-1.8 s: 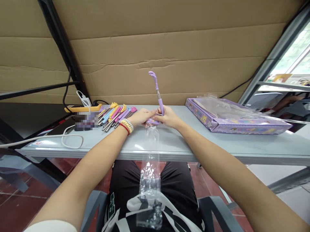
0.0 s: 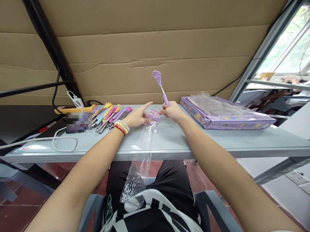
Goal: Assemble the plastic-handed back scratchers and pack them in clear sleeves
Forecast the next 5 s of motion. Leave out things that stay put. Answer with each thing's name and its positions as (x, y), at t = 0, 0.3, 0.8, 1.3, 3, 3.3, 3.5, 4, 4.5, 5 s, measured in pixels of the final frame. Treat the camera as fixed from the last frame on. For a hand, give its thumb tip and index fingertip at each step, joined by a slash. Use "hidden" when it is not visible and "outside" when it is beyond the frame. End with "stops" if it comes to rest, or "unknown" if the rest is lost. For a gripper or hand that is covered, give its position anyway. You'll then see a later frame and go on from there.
purple back scratcher: (162, 90) (178, 90) (163, 90) (158, 91) (207, 84) (204, 82) (183, 68) (142, 104) (149, 102) (153, 103)
clear plastic sleeve: (139, 162) (141, 151) (151, 151) (156, 158) (215, 100) (219, 106) stops
purple handle grip: (166, 100) (176, 99) (164, 101) (161, 102) (215, 86) (211, 85) (192, 75) (146, 121) (141, 112) (143, 110)
small pink label: (155, 115) (161, 107) hidden hidden hidden hidden hidden hidden hidden hidden
left hand: (149, 123)/(152, 104) (143, 116)/(145, 104) (145, 116)/(144, 109) (149, 112)/(144, 115) (135, 102)/(132, 101) (136, 103)/(133, 102) (139, 103)/(136, 104) (148, 104)/(144, 111) (149, 105)/(145, 112) (150, 110)/(145, 116)
right hand: (159, 113)/(168, 108) (162, 108)/(172, 105) (154, 102)/(159, 106) (149, 112)/(162, 110) (210, 99)/(220, 92) (201, 89)/(215, 90) (189, 78)/(193, 87) (137, 113)/(142, 120) (146, 106)/(150, 109) (147, 104)/(151, 105)

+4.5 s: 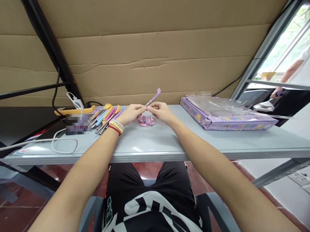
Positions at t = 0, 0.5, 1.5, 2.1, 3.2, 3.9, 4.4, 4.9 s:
purple back scratcher: (149, 103) (153, 105) (176, 93) (178, 95) (189, 94) (195, 89) (222, 86) (202, 69)
purple handle grip: (141, 113) (143, 111) (152, 114) (152, 116) (151, 113) (150, 115) (134, 108) (130, 111)
left hand: (149, 107)/(145, 114) (150, 111)/(145, 117) (159, 116)/(156, 118) (162, 117)/(154, 123) (162, 116)/(149, 122) (162, 119)/(152, 119) (142, 107)/(135, 113) (131, 117)/(131, 115)
right hand: (146, 108)/(150, 111) (147, 106)/(151, 106) (161, 91)/(166, 105) (152, 102)/(166, 108) (158, 96)/(170, 105) (157, 92)/(165, 106) (186, 83)/(186, 99) (166, 91)/(175, 101)

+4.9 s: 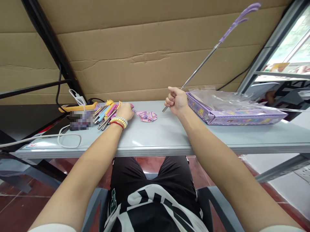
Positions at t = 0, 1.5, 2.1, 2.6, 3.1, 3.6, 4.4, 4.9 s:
purple back scratcher: (206, 60) (169, 97) (151, 102) (132, 111) (131, 112) (128, 110) hidden hidden
left hand: (132, 112)/(132, 111) (145, 106)/(135, 113) (152, 106)/(153, 102) (135, 111)/(134, 110) (133, 113)/(132, 111) (132, 112)/(131, 112) (135, 110)/(136, 111) (139, 113)/(140, 114)
right hand: (167, 85)/(177, 95) (208, 80)/(190, 86) (162, 87)/(155, 97) (155, 90)/(155, 100) (150, 96)/(152, 105) (149, 105)/(154, 111) (152, 111)/(153, 114) (152, 112)/(153, 114)

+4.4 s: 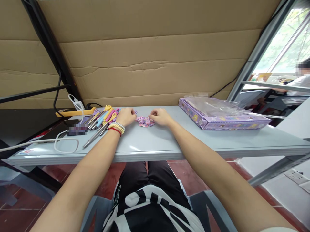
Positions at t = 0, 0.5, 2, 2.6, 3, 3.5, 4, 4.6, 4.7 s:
yellow back scratcher: hidden hidden hidden (101, 116) (101, 116) (160, 103) (161, 103) (157, 104) (157, 105)
left hand: (133, 116)/(134, 116) (137, 118)/(138, 120) (134, 116)/(132, 117) (102, 132)/(101, 130) (104, 129)/(98, 129) (151, 109)/(150, 111) (112, 112)/(104, 110) (109, 116)/(104, 115) (109, 116)/(105, 115)
right hand: (150, 116)/(151, 119) (149, 117)/(150, 120) (149, 118)/(149, 119) (149, 118)/(150, 119) (149, 118)/(149, 120) (148, 100)/(148, 110) (156, 98)/(154, 106) (151, 102)/(150, 110) (150, 102)/(150, 110)

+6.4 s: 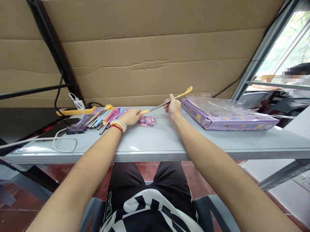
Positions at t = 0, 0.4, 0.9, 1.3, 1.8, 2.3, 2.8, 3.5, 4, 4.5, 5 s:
yellow back scratcher: (171, 101) (170, 101) (166, 103) (162, 103) (152, 106) (153, 106) (152, 104) (154, 96) (157, 95) (157, 100) (155, 98)
yellow handle grip: (142, 113) (142, 113) (142, 111) (151, 108) (139, 111) hidden hidden (113, 103) (93, 100) (95, 102) (91, 104)
left hand: (143, 113)/(141, 118) (143, 114)/(143, 116) (145, 110)/(140, 116) (153, 108)/(150, 115) (148, 109)/(138, 117) (152, 108)/(144, 116) (149, 108)/(149, 110) (124, 102)/(127, 103) (104, 100)/(107, 99) (112, 100)/(111, 104) (103, 98)/(102, 103)
right hand: (170, 93)/(166, 101) (168, 93)/(164, 101) (166, 101)/(164, 102) (154, 101)/(154, 105) (156, 103)/(163, 102) (152, 103)/(156, 101) (150, 103)/(153, 104) (190, 81)/(190, 90) (228, 87)/(222, 91) (225, 92)/(220, 94) (226, 90)/(216, 91)

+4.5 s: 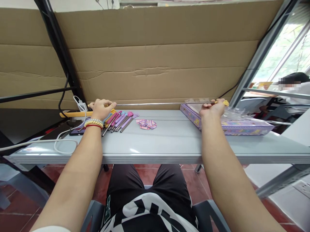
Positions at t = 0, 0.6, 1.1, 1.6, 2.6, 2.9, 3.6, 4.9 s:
yellow back scratcher: (158, 104) (156, 103) (150, 106) (148, 111) (150, 106) (151, 101) (161, 99) (149, 100)
yellow handle grip: (99, 105) (95, 106) hidden hidden hidden (112, 104) (94, 102) (100, 105)
left hand: (115, 103)/(114, 107) (106, 101)/(105, 106) (145, 109)/(135, 115) (148, 115)/(147, 113) (139, 110)/(138, 113) (126, 103)/(128, 105) (108, 101)/(111, 101) (116, 104)/(118, 104)
right hand: (222, 98)/(218, 100) (223, 96)/(213, 97) (175, 90)/(169, 96) (154, 102)/(149, 107) (172, 96)/(172, 97) (193, 89)/(189, 91) (230, 96)/(226, 95) (203, 90)/(195, 96)

